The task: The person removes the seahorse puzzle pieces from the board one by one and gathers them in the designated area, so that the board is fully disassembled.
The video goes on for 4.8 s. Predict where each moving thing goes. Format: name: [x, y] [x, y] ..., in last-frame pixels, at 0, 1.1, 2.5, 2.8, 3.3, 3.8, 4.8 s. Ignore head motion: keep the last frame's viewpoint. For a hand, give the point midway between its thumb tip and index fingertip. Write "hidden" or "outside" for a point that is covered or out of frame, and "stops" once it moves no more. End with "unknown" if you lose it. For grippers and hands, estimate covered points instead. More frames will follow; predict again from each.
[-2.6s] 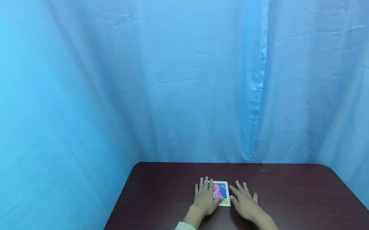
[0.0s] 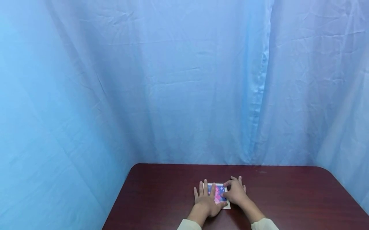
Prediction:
blue corner puzzle piece with white star: [222, 189] [222, 188] [233, 187] [238, 187] [246, 188] [250, 188] hidden
right hand: [224, 190] [225, 185] [237, 182] [242, 183] [249, 184] [253, 184] [243, 183]

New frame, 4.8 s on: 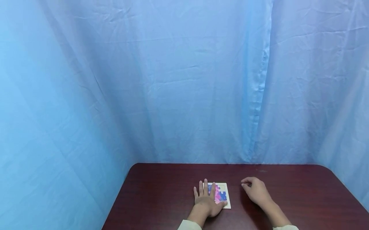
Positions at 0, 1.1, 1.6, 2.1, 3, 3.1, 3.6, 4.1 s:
blue edge puzzle piece with pink tab: [223, 195] [223, 195] [223, 196] [223, 196] [223, 195] [223, 195] [226, 194] [231, 195]
right hand: [244, 182] [226, 194] [227, 195] [227, 195] [228, 193] [228, 193] [230, 192] [234, 193]

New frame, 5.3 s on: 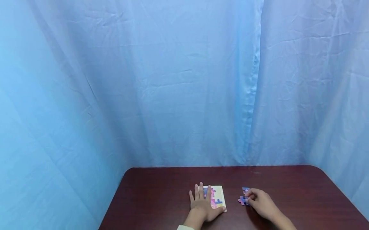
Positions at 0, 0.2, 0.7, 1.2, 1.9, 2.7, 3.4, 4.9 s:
right hand: [248, 197] [250, 197] [252, 196] [252, 196] [248, 196] [224, 202] stops

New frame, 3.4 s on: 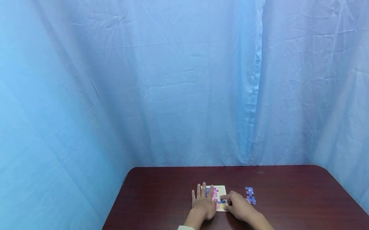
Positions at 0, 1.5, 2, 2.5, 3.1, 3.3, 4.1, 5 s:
yellow and blue corner puzzle piece: [223, 205] [223, 204] [227, 202] [235, 205] [251, 210] [253, 211] [253, 209] [255, 208]
right hand: [224, 202] [226, 200] [229, 197] [238, 200] [252, 203] [254, 205] [255, 201] [226, 203]

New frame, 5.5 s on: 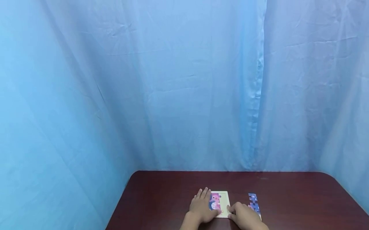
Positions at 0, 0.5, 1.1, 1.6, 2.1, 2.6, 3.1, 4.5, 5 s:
right hand: [229, 212] [229, 213] [229, 213] [229, 211] [223, 199] [223, 197] stops

